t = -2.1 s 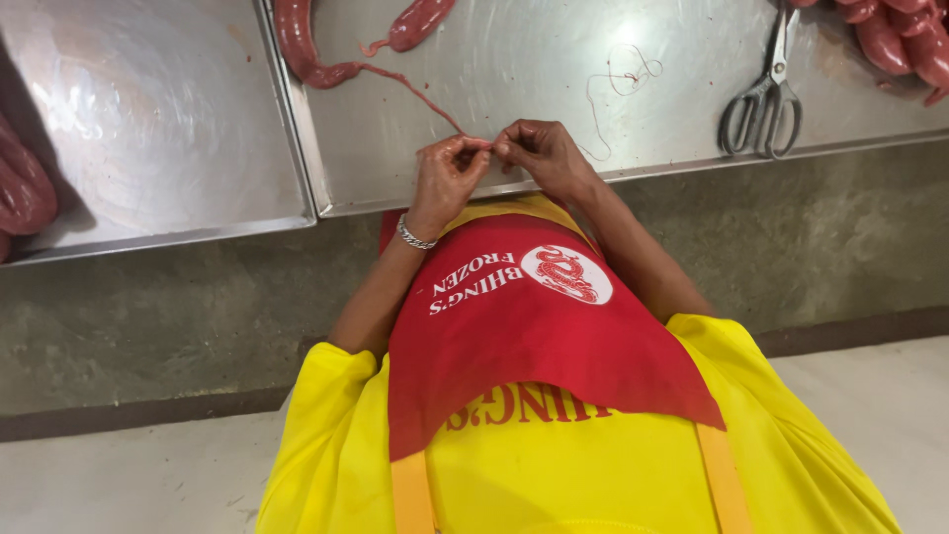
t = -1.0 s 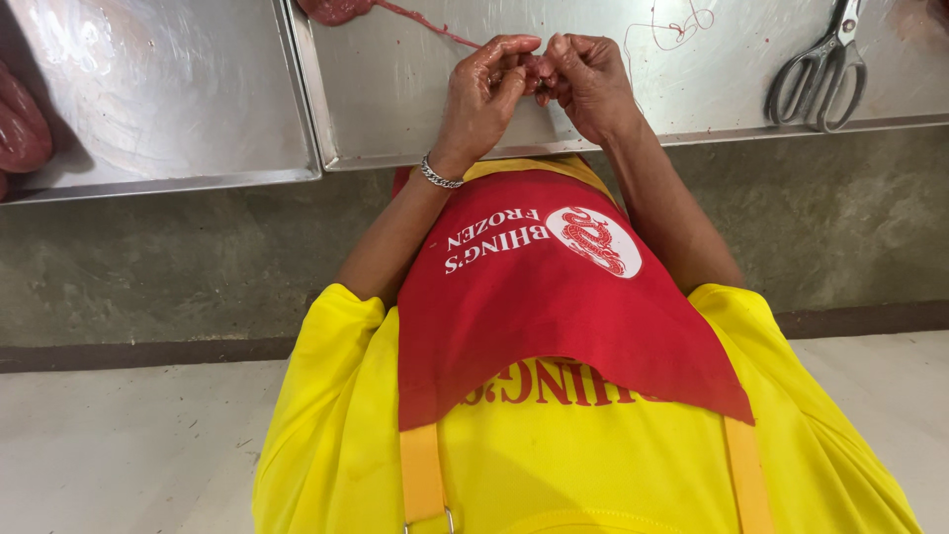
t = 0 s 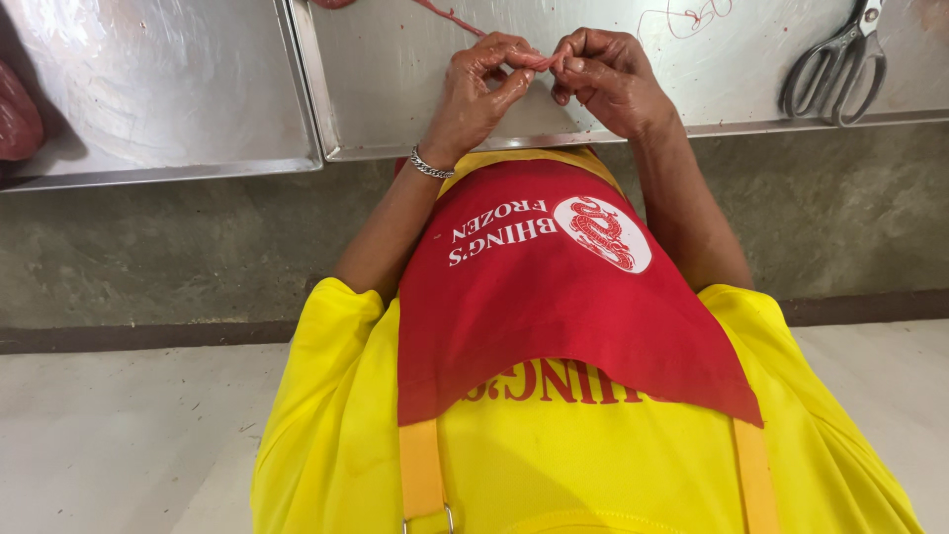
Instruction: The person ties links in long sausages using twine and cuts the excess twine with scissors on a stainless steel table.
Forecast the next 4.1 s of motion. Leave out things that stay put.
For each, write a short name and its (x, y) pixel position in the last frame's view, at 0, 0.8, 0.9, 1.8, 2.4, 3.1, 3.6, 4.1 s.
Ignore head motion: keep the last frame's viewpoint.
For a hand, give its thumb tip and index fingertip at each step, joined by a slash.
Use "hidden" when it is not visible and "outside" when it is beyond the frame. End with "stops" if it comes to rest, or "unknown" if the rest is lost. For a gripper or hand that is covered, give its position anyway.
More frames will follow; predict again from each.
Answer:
red sausage with long empty casing tail: (430, 7) (479, 26) (448, 39) (431, 39) (366, 4) outside outside outside
red sausage with short tapered tail: hidden hidden hidden hidden hidden hidden outside (504, 26)
left hand: (530, 76)/(541, 64) (562, 79)/(555, 71) (557, 77)/(552, 60) (551, 98)/(567, 102) (547, 98)/(542, 96) (455, 39)/(456, 30) (414, 32)/(411, 19) (484, 16)/(484, 15)
right hand: (572, 59)/(564, 62) (588, 98)/(586, 99) (592, 95)/(590, 97) (587, 99)/(584, 97) (568, 53)/(568, 51) unknown

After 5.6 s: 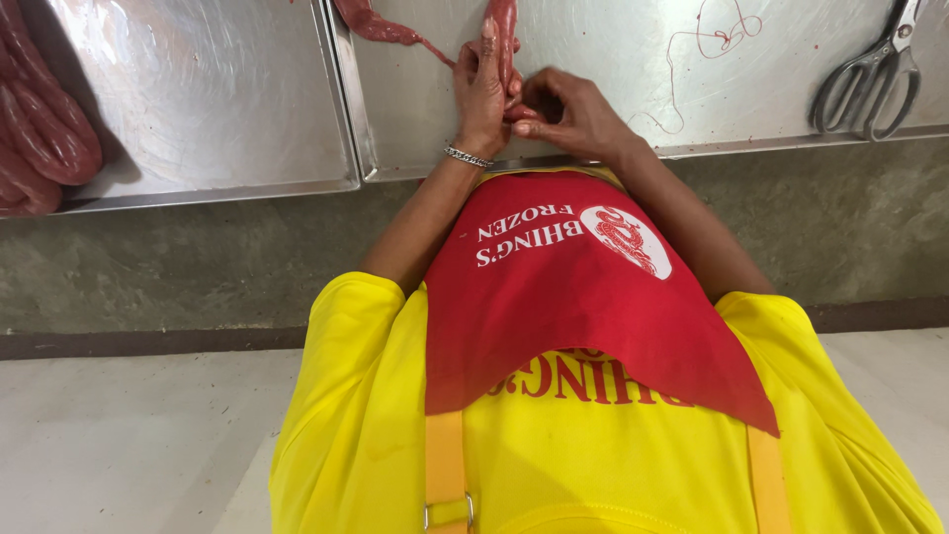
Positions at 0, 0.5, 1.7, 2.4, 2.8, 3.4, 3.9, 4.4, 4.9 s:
red sausage with long empty casing tail: (383, 30) (383, 25) (377, 26) (388, 30) (385, 34) (388, 28) (388, 20) (405, 31) (471, 60)
red sausage with short tapered tail: (504, 52) (519, 44) (566, 64) (608, 74) (600, 88) (573, 120) (556, 122) (557, 109) (554, 109)
left hand: (487, 27)/(497, 46) (488, 35)/(506, 38) (540, 74)/(530, 59) (522, 116)/(531, 110) (528, 126)/(527, 128) (515, 128)/(514, 132) (514, 123)/(522, 121) (511, 120)/(529, 103) (500, 123)/(502, 103)
right hand: (518, 126)/(531, 98) (521, 86)/(525, 49) (560, 30)/(553, 8) (623, 118)/(595, 84) (612, 134)/(583, 94) (581, 160)/(540, 89) (562, 135)/(540, 99) (560, 140)/(537, 80) (554, 135)/(534, 74)

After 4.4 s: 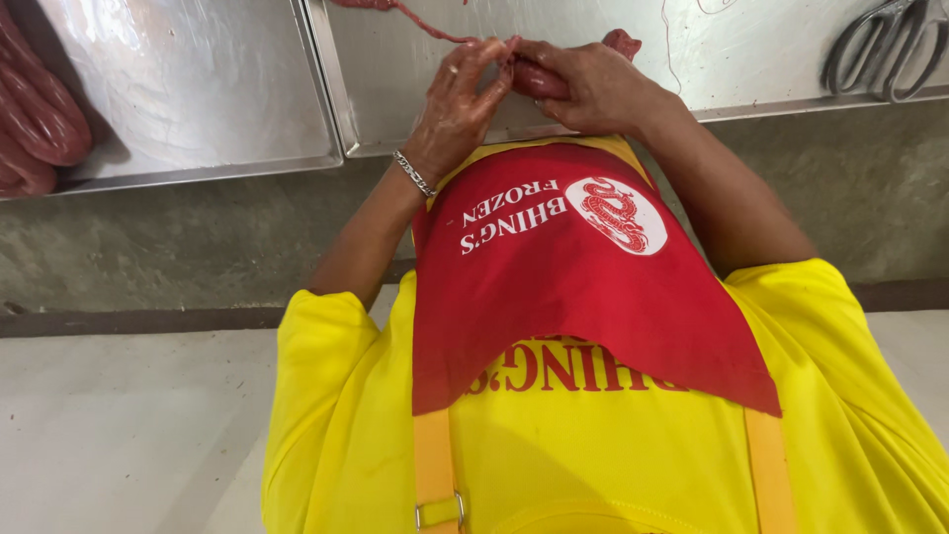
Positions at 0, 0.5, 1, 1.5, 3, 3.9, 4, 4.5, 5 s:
red sausage with long empty casing tail: (378, 4) (448, 31) (465, 32) hidden hidden hidden hidden hidden hidden
red sausage with short tapered tail: (540, 79) (537, 78) (526, 81) (512, 72) (478, 59) (497, 59) (498, 59) (500, 60) (487, 59)
left hand: (495, 93)/(511, 74) (484, 97)/(485, 76) (474, 49)/(497, 41) (456, 33)/(481, 37) (437, 39)/(444, 33) (460, 34)/(475, 34) (460, 34)/(476, 34) (464, 37)/(480, 39) (452, 42)/(467, 38)
right hand: (544, 111)/(517, 48) (539, 107)/(513, 42) (517, 122)/(511, 53) (507, 110)/(524, 58) (489, 87)/(498, 39) (485, 87)/(498, 33) (486, 88)/(499, 33) (489, 82)/(500, 51) (471, 76)/(480, 53)

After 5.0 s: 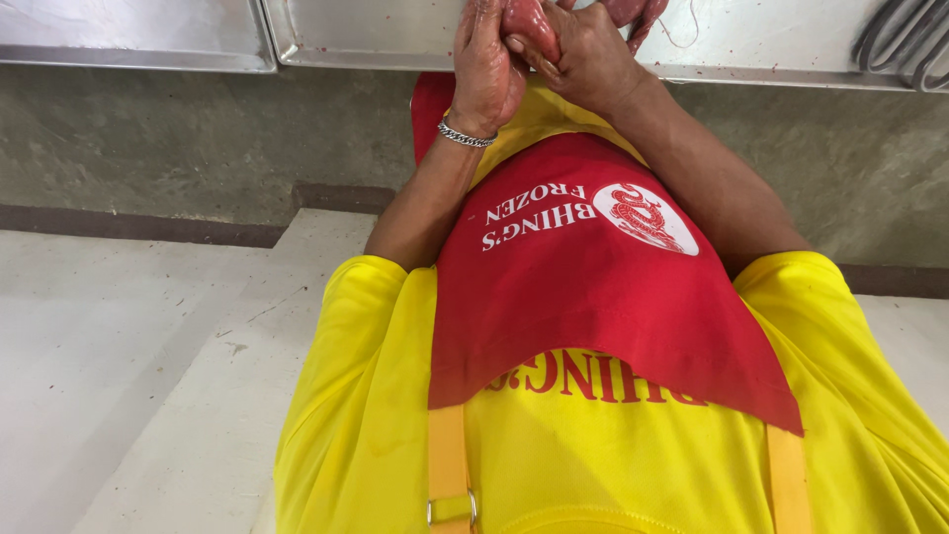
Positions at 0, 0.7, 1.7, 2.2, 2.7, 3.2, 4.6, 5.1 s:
red sausage with short tapered tail: (529, 25) (531, 24) (524, 46) (616, 11) (516, 51) (513, 45) outside outside
left hand: outside outside/(513, 1) outside outside/(449, 2) outside outside outside outside
right hand: (510, 45)/(525, 18) (516, 37)/(529, 35) (528, 90)/(571, 50) (511, 65)/outside (506, 90)/(531, 57) (500, 67)/(529, 45) (498, 44)/(521, 41) (499, 42)/(522, 36)

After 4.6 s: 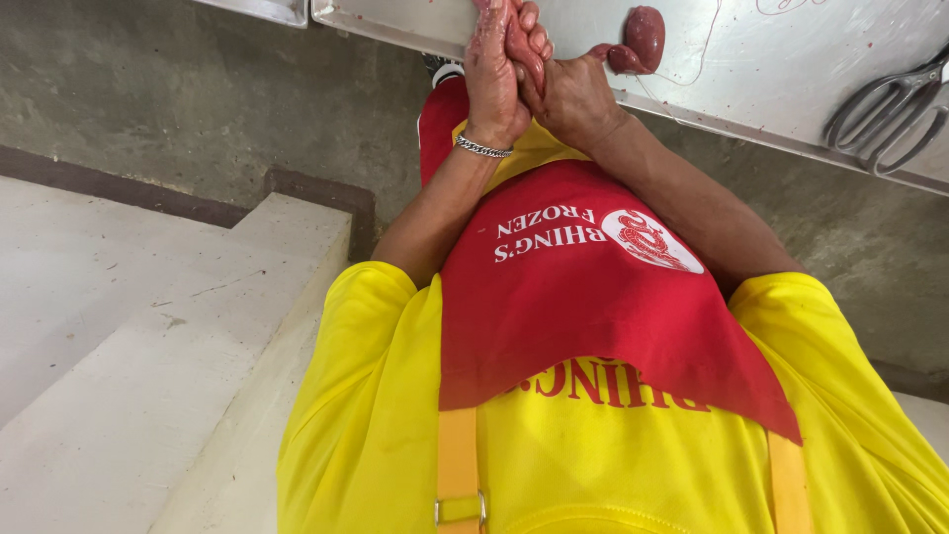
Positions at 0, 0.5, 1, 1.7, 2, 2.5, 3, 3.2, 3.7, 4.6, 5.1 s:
red sausage with long empty casing tail: (497, 9) (491, 10) (476, 13) (498, 12) hidden hidden hidden outside outside (504, 4) outside
red sausage with short tapered tail: (630, 50) (632, 53) (636, 65) (652, 42) (653, 44) (652, 45) (613, 82) (632, 90) (634, 25) (672, 13) (686, 15)
left hand: (497, 6)/(515, 12) (496, 5)/(514, 27) (491, 4)/(516, 15) (520, 29)/(539, 63) (536, 44)/(556, 74) (523, 34)/(542, 77) outside/(451, 19) outside/(472, 15) (495, 20)/(507, 38) (532, 33)/(552, 64) (557, 10)/(579, 8)
right hand: (515, 78)/(536, 79) (515, 75)/(536, 74) (514, 73)/(530, 75) outside/(493, 1) outside/(493, 18) unknown

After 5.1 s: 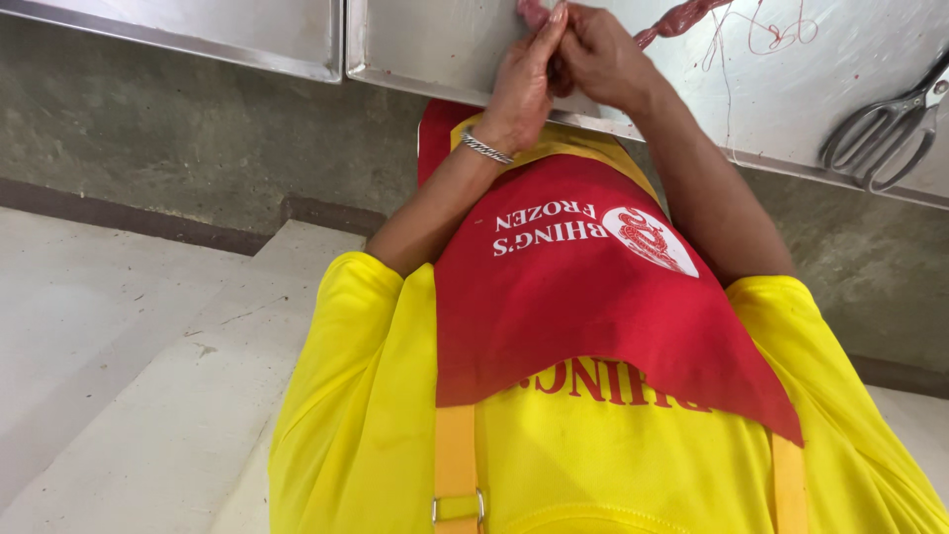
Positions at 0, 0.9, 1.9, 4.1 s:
red sausage with long empty casing tail: (531, 12) (499, 6) (414, 9) hidden
red sausage with short tapered tail: (678, 19) (678, 20) (685, 23) (771, 28)
left hand: (556, 21)/(576, 20) outside/(506, 19) (380, 4)/(429, 42) outside
right hand: (552, 23)/(540, 38) (580, 79)/(587, 82) (594, 68)/(603, 67) (658, 48)/(666, 47)

